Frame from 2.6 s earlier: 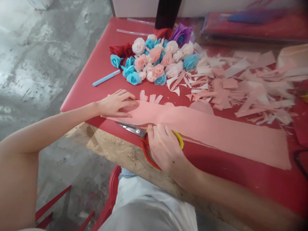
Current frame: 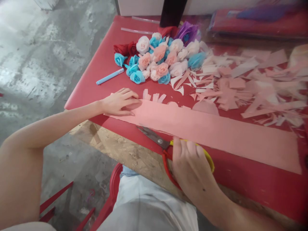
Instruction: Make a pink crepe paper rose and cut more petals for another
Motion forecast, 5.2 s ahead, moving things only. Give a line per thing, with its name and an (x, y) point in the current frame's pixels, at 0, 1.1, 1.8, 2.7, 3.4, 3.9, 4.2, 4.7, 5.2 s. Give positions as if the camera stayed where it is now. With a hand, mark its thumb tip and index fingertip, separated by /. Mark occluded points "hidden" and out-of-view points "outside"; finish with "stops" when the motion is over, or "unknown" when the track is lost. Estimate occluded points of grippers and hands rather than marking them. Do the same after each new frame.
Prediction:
scissors with red and yellow handles: (167, 146) (135, 130) (138, 129) (133, 127) (127, 126) (138, 139) (215, 139) (265, 79) (254, 67)
left hand: (134, 115)/(141, 102) (134, 115)/(141, 103) (134, 115)/(141, 103) (134, 115)/(141, 103) (133, 114)/(141, 103) (133, 115)/(140, 103) (133, 113)/(139, 102) (132, 111)/(142, 102) (136, 108)/(146, 97)
right hand: (181, 152)/(176, 140) (147, 135)/(143, 126) (148, 130)/(144, 126) (144, 126)/(140, 123) (136, 127)/(134, 126) (152, 142)/(146, 140) (224, 147)/(214, 136) (261, 88)/(262, 82) (245, 72)/(249, 64)

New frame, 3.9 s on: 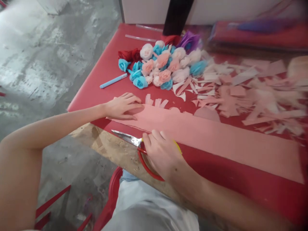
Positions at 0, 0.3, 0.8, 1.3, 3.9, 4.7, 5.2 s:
scissors with red and yellow handles: (141, 144) (218, 146) (258, 89) (244, 79) outside stops
pink crepe paper strip: (202, 133) (202, 133) (202, 133) (202, 133) (277, 155) (208, 139) (210, 139)
left hand: (135, 119)/(142, 107) (135, 117)/(141, 106) (134, 115)/(144, 106) (139, 112)/(149, 102) (182, 114)/(171, 126) (181, 127)/(166, 128) (179, 126)/(161, 127)
right hand: (154, 147)/(148, 144) (227, 154)/(217, 143) (262, 96)/(263, 91) (246, 81)/(250, 73) unknown

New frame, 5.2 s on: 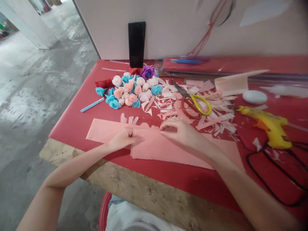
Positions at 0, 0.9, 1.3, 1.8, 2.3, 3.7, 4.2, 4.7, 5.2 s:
pink crepe paper strip: (167, 147) (166, 142) (166, 141) (166, 141) (164, 144) (152, 115) (153, 113) (155, 109) (154, 107)
left hand: (145, 139)/(132, 142) (145, 136)/(143, 140) (145, 134)/(144, 138) (144, 133)/(144, 138) (141, 137)/(143, 134) (118, 113)/(117, 110) stops
right hand: (161, 131)/(162, 133) (161, 127)/(162, 129) (161, 126)/(162, 128) (160, 127)/(161, 128) (158, 131)/(159, 132) (188, 109)/(187, 111) (197, 107)/(200, 106) (207, 99)/(215, 97) (205, 101)/(210, 94)

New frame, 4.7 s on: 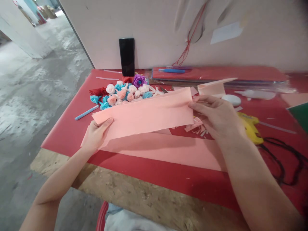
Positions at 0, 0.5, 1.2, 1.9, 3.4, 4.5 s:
pink crepe paper strip: (146, 114) (145, 113) (143, 114) (144, 115) (158, 137) (146, 141)
left hand: (111, 119)/(111, 118) (110, 119)/(110, 116) (112, 119)/(112, 116) (111, 119)/(110, 116) (101, 111)/(114, 133) (155, 101)/(152, 106)
right hand: (188, 104)/(194, 103) (186, 107)/(189, 101) (187, 106)/(187, 98) (190, 108)/(194, 89) (203, 105)/(200, 114) (184, 111)/(177, 114)

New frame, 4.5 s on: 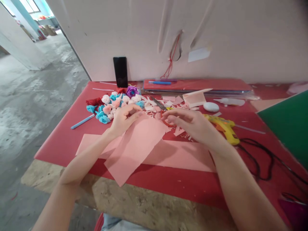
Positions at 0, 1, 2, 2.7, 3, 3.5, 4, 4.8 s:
pink crepe paper strip: (137, 145) (140, 155) (137, 156) (144, 151) (145, 151) (144, 155) (141, 157) (139, 152)
left hand: (143, 110)/(141, 114) (154, 132)/(154, 129) (157, 132)/(158, 133) (145, 121)/(146, 125) (142, 117)/(143, 119) (155, 131)/(156, 131) (156, 132)/(156, 133) (150, 129)/(152, 132)
right hand: (166, 118)/(162, 120) (157, 131)/(154, 137) (160, 131)/(156, 135) (166, 131)/(164, 135) (167, 132)/(164, 134) (164, 132)/(162, 133) (163, 133)/(163, 133) (164, 131)/(161, 128)

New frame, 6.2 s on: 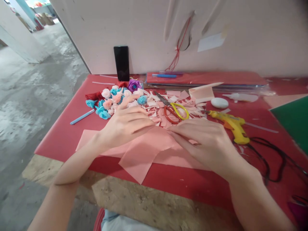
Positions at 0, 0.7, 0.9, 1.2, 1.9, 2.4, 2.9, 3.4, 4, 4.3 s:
pink crepe paper strip: (146, 150) (152, 145) (157, 139) (164, 130) (171, 130) (170, 136) (170, 136) (175, 124) (172, 126) (171, 125)
left hand: (152, 125)/(152, 127) (160, 136)/(165, 128) (159, 137)/(157, 137) (158, 132)/(154, 136) (144, 111)/(155, 107) (155, 140)/(172, 149) (160, 155)/(168, 157) (163, 132)/(160, 131) (165, 129)/(150, 137) (164, 129)/(146, 135)
right hand: (172, 130)/(169, 135) (181, 125)/(176, 127) (187, 118)/(184, 117) (192, 108)/(190, 106) (195, 106)/(194, 104) (187, 110)/(187, 109) (183, 113)/(183, 112) (183, 115)/(180, 115) (184, 118)/(178, 116) (187, 111)/(179, 118)

